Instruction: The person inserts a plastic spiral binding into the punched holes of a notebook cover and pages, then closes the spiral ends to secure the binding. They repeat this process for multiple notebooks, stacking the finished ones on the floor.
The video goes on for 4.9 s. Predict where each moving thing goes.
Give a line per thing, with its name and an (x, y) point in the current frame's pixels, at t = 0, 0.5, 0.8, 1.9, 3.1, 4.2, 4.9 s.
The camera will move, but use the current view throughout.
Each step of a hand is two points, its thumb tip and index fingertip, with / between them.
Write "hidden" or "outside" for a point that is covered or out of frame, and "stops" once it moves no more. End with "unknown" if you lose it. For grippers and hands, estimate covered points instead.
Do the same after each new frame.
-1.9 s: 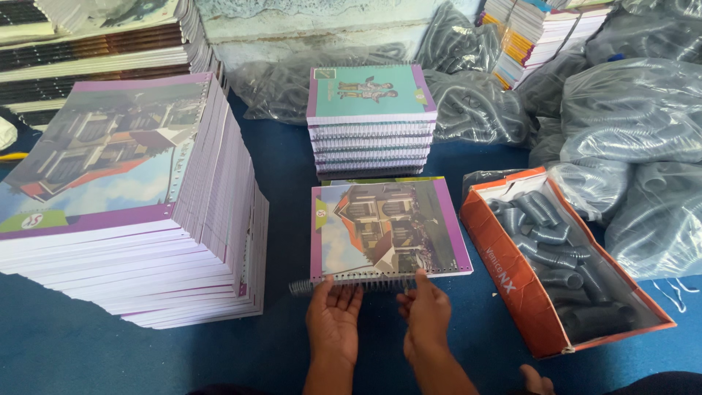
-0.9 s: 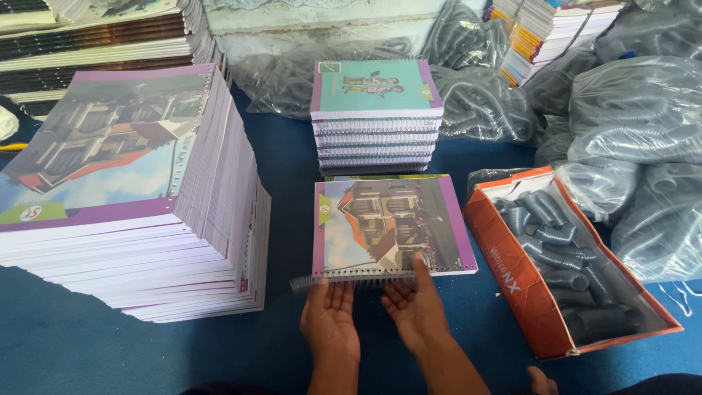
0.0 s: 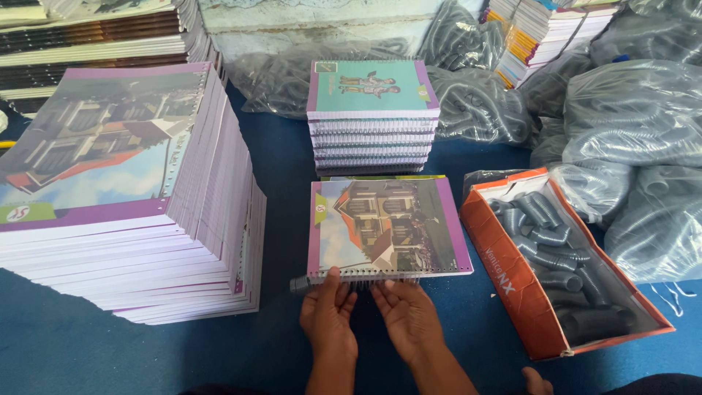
purple notebook with house picture cover: (387, 228) (378, 232) (383, 235) (373, 233) (361, 232) (356, 231) (351, 231)
clear gray plastic spiral coil: (356, 283) (347, 288) (352, 293) (344, 291) (335, 290) (328, 286) (323, 283)
left hand: (333, 270)/(330, 278) (313, 281)/(317, 278) (317, 287)/(319, 285) (293, 288)/(294, 282) (312, 284)/(298, 279) (313, 284)/(309, 274) (287, 274)/(297, 268)
right hand: (393, 281)/(396, 269) (403, 280)/(401, 281) (425, 290)/(417, 288) (412, 275)/(399, 289) (395, 282)/(383, 279) (390, 271)/(375, 276) (362, 275)/(367, 275)

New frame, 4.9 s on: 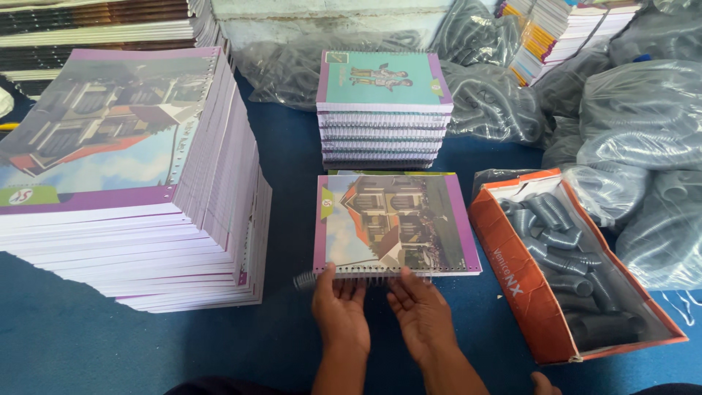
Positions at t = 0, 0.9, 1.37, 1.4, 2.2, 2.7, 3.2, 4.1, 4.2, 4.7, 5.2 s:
left hand: (328, 267)/(336, 261) (329, 269)/(333, 274) (361, 274)/(343, 259) (365, 275)/(344, 258) (323, 267)/(332, 279) (350, 271)/(345, 269) (318, 276)/(323, 274) (326, 271)/(325, 271) (327, 273)/(327, 271) (319, 261)/(331, 266) (335, 265)/(331, 276)
right hand: (406, 272)/(409, 272) (396, 270)/(391, 272) (392, 263)/(386, 279) (392, 262)/(386, 280) (426, 277)/(418, 277) (439, 283)/(433, 280) (428, 269)/(412, 271) (425, 258)/(416, 273) (426, 258)/(415, 276) (423, 270)/(411, 269) (427, 269)/(411, 273)

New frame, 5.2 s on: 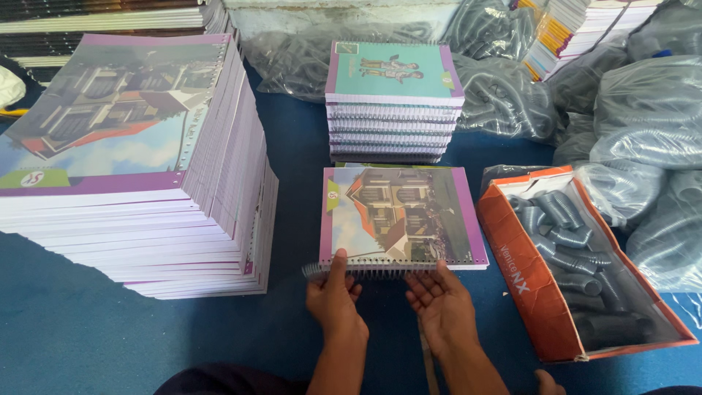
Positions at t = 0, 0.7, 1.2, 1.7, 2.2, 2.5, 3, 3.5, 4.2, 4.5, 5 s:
purple notebook with house picture cover: (400, 216) (404, 213) (405, 213) (406, 212) (398, 215) (400, 215) (407, 215) (419, 219) (405, 216) stops
clear gray plastic spiral coil: (372, 271) (376, 270) (379, 266) (381, 266) (373, 269) (374, 269) (382, 271) (397, 273) (382, 270) stops
left hand: (341, 253)/(336, 266) (325, 259)/(338, 257) (341, 255)/(348, 251) (354, 255)/(361, 261) (345, 251)/(345, 265) (321, 258)/(334, 257) (330, 260)/(348, 253) (350, 253)/(362, 261) (349, 264)/(353, 256) (353, 265)/(354, 258) (357, 253)/(359, 263)
right hand: (443, 261)/(424, 265) (445, 248)/(427, 276) (425, 262)/(424, 263) (420, 263)/(419, 255) (408, 269)/(409, 261) (409, 257)/(409, 268) (431, 252)/(420, 269) (467, 276)/(457, 274) (452, 261)/(440, 265) (457, 260)/(442, 263) (460, 263)/(446, 266)

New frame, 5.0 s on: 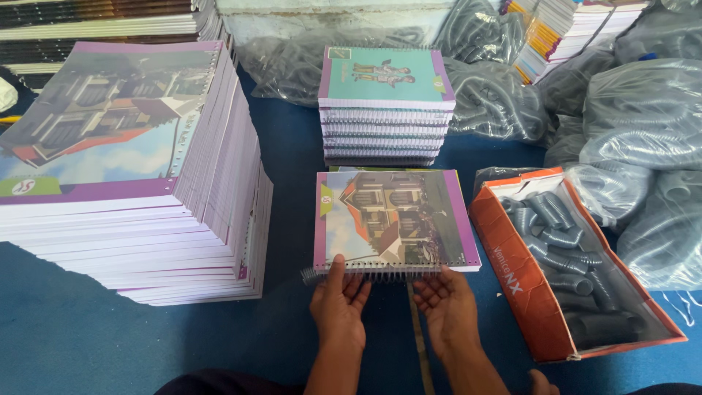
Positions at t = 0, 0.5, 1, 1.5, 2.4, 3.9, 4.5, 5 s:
purple notebook with house picture cover: (393, 218) (400, 222) (407, 216) (406, 187) (416, 157) (419, 193) stops
clear gray plastic spiral coil: (372, 273) (384, 276) (392, 266) (389, 240) (403, 188) (406, 236) (417, 230) (408, 237)
left hand: (341, 258)/(344, 268) (319, 256)/(325, 242) (341, 229)/(346, 234) (355, 196)/(351, 185) (359, 165)/(357, 149) (373, 192)/(363, 194) (381, 189)/(369, 183) (383, 237)/(385, 242)
right hand: (446, 266)/(432, 270) (477, 256)/(466, 254) (477, 229)/(477, 236) (464, 205)/(461, 196) (460, 178)/(459, 168) (462, 198)/(475, 193) (469, 197)/(497, 178) (465, 242)/(463, 245)

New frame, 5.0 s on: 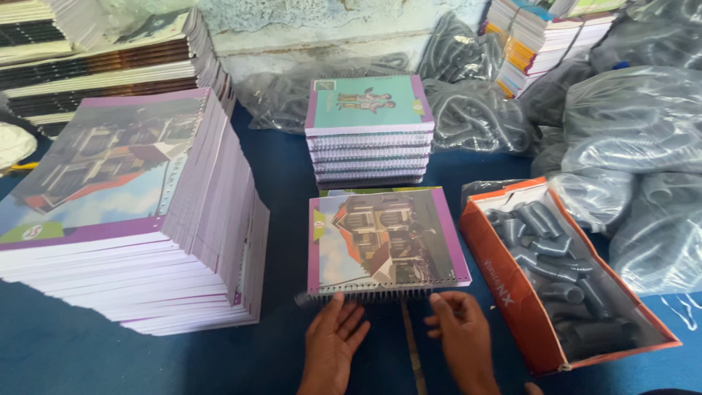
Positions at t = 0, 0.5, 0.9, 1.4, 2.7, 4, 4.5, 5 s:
left hand: (337, 297)/(343, 300) (330, 282)/(336, 295) (326, 281)/(335, 289) (327, 279)/(335, 290) (328, 279)/(329, 287) (322, 277)/(320, 288) (334, 278)/(326, 283) (335, 276)/(331, 283)
right hand: (436, 298)/(436, 300) (434, 288)/(426, 295) (430, 286)/(424, 294) (421, 288)/(421, 283) (400, 290)/(404, 289) (408, 281)/(405, 281) (419, 282)/(423, 291) (442, 290)/(435, 292)

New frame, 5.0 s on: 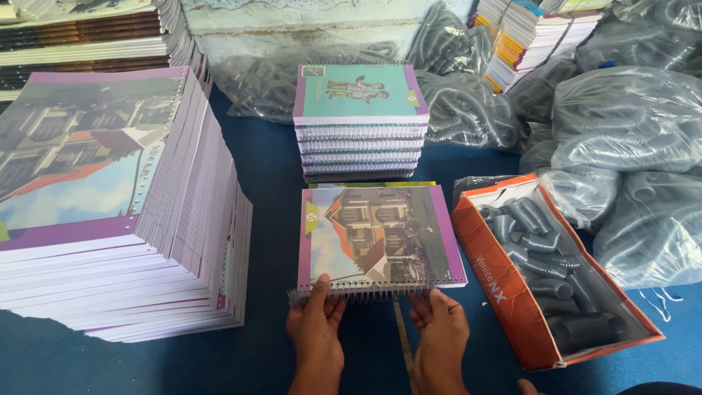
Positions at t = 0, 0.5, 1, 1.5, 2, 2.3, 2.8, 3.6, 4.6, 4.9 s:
left hand: (324, 277)/(319, 284) (318, 290)/(313, 284) (321, 275)/(325, 282) (347, 276)/(338, 281) (321, 285)/(322, 294) (314, 280)/(323, 286) (319, 277)/(323, 289) (338, 278)/(340, 288) (310, 277)/(325, 288) (312, 292)/(314, 285)
right hand: (437, 291)/(430, 293) (433, 278)/(420, 296) (410, 287)/(412, 281) (400, 291)/(398, 284) (403, 283)/(400, 282) (398, 284)/(400, 288) (411, 285)/(410, 285) (442, 287)/(438, 288) (413, 288)/(413, 286) (415, 273)/(408, 291)

